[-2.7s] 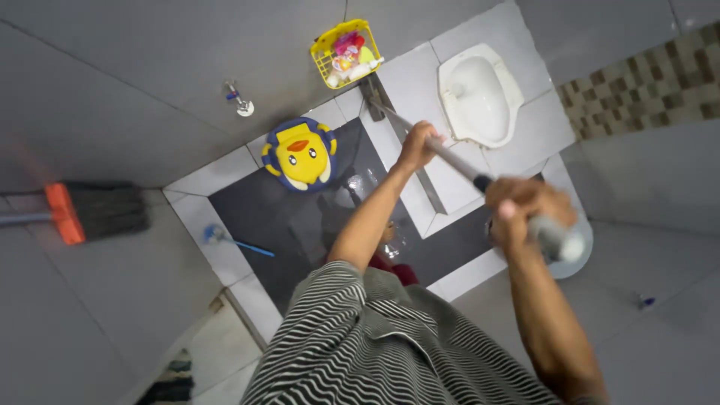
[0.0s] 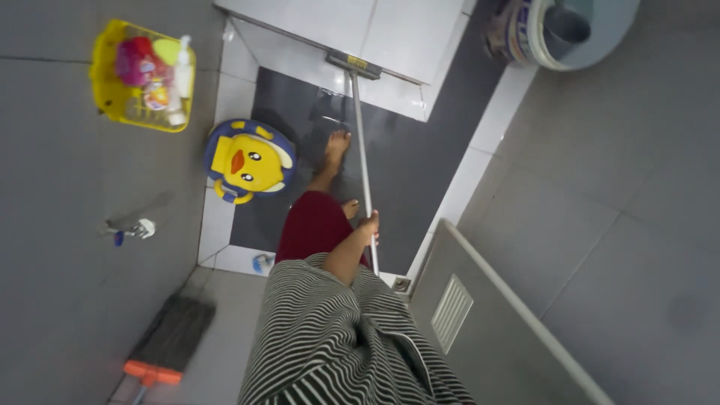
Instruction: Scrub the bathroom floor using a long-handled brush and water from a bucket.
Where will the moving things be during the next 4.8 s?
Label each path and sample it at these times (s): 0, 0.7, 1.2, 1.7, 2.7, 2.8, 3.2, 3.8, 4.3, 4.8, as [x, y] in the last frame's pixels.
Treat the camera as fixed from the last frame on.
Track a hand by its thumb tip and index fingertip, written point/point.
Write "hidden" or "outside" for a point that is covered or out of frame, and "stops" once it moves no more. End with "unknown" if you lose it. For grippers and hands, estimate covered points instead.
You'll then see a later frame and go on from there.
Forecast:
long-handled floor brush: [366, 180] [378, 188] [390, 189] [374, 185] [389, 147] [409, 149] [400, 135] [418, 135] [418, 136] [410, 133]
left hand: [379, 204]/[380, 219] [389, 195]/[383, 194] [400, 190]/[396, 196] [382, 191]/[380, 186] [399, 168]/[396, 171] [414, 171]/[409, 180] [410, 161]/[408, 167] [429, 160]/[428, 167] [429, 162]/[428, 169] [421, 157]/[420, 165]
right hand: [372, 387]/[374, 393] [365, 342]/[365, 350] [353, 335]/[362, 343] [341, 329]/[360, 322] [392, 107]/[389, 115] [410, 106]/[407, 114] [398, 95]/[396, 104] [413, 98]/[410, 104] [412, 97]/[410, 104] [400, 94]/[399, 101]

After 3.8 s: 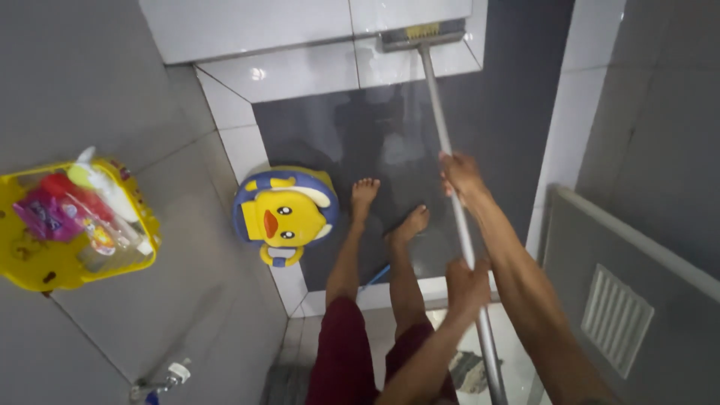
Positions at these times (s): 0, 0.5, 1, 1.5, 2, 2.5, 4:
long-handled floor brush: [458, 208] [459, 213] [446, 210] [442, 207] [437, 208] [431, 217] [336, 216]
left hand: [483, 254]/[483, 263] [484, 259]/[484, 271] [471, 252]/[470, 262] [467, 236]/[468, 247] [465, 237]/[466, 251] [466, 255]/[461, 252] [365, 240]/[365, 251]
right hand: [440, 150]/[438, 157] [439, 152]/[437, 159] [421, 151]/[422, 160] [410, 145]/[411, 154] [404, 146]/[406, 151] [395, 150]/[396, 158] [294, 149]/[298, 156]

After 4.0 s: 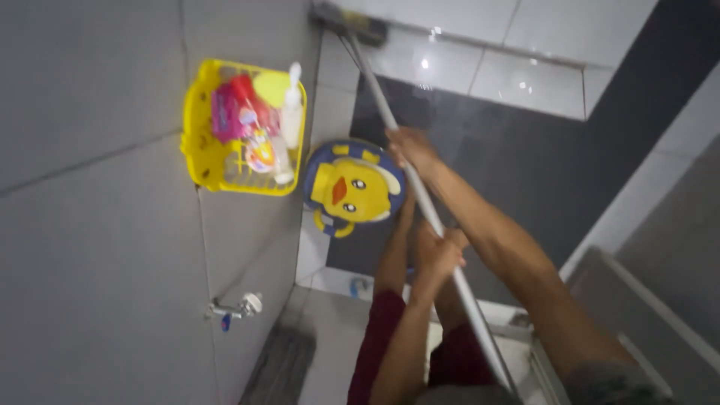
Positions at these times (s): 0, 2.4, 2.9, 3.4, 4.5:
long-handled floor brush: [424, 200] [679, 242] outside outside outside
left hand: [456, 226]/[454, 236] outside/[713, 175] outside outside outside

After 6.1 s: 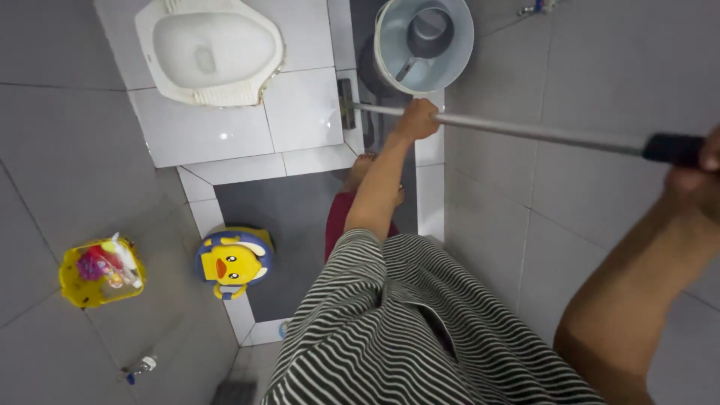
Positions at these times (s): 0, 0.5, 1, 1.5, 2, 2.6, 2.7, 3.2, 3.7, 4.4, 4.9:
long-handled floor brush: [478, 124] [479, 141] [473, 159] [467, 187] [469, 170] [454, 126] [454, 120] [420, 50] [391, 46] [395, 73] [461, 164]
left hand: [438, 121]/[435, 119] [437, 135]/[435, 130] [429, 144]/[430, 141] [416, 155]/[415, 146] [417, 130]/[416, 123] [397, 89]/[396, 73] [398, 90]/[399, 76] [384, 23]/[390, 8] [365, 38]/[368, 22] [382, 49]/[376, 45] [427, 84]/[412, 97]

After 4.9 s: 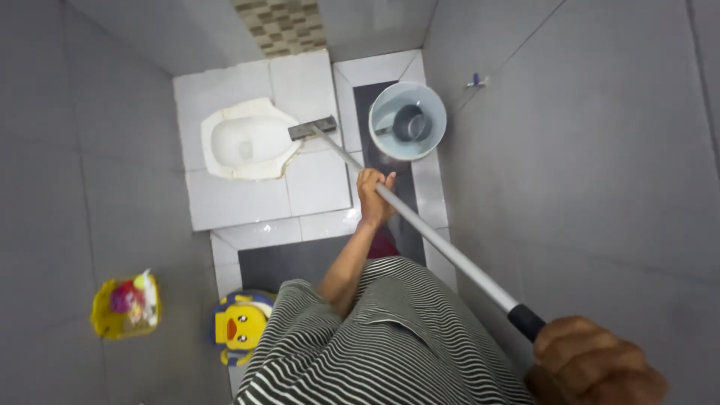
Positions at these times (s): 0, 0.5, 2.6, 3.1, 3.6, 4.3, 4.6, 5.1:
long-handled floor brush: [411, 217] [412, 301] hidden hidden hidden [387, 105] [369, 140] [358, 152]
white plastic bucket with dipper: [406, 121] [406, 121] [403, 163] [401, 190] [389, 194] stops
left hand: [394, 176]/[384, 186] [410, 275]/[407, 267] unknown
right hand: [592, 396]/[597, 393] [501, 398]/[509, 386] [403, 193]/[404, 195] [402, 231]/[403, 231] [416, 238]/[429, 235] [516, 74]/[488, 51] [518, 174]/[456, 189] [405, 257]/[420, 235]

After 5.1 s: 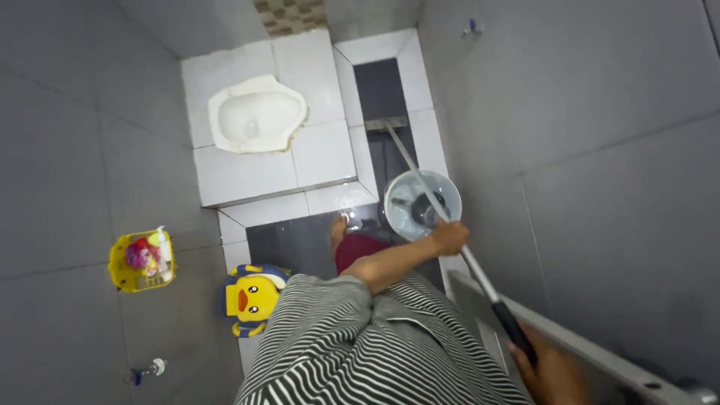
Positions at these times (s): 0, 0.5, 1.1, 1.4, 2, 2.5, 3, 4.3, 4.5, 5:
long-handled floor brush: [444, 219] [437, 228] [445, 217] [443, 209] [472, 221] [482, 222] [467, 179] [449, 206] [455, 201] [455, 198]
left hand: [458, 249]/[459, 243] [453, 253]/[451, 248] [445, 238]/[447, 235] [443, 219]/[443, 215] [460, 227]/[460, 224] [475, 229]/[470, 225] [464, 193]/[463, 187] [443, 228]/[444, 221] [439, 218]/[445, 215] [444, 217]/[439, 209]
right hand: [514, 346]/[522, 319] [529, 348]/[523, 320] [484, 303]/[475, 287] [520, 298]/[500, 268] [534, 315]/[531, 311] [534, 274]/[529, 280] [522, 225]/[516, 234] [489, 282]/[490, 284] [498, 263]/[503, 269] [487, 260]/[489, 266]

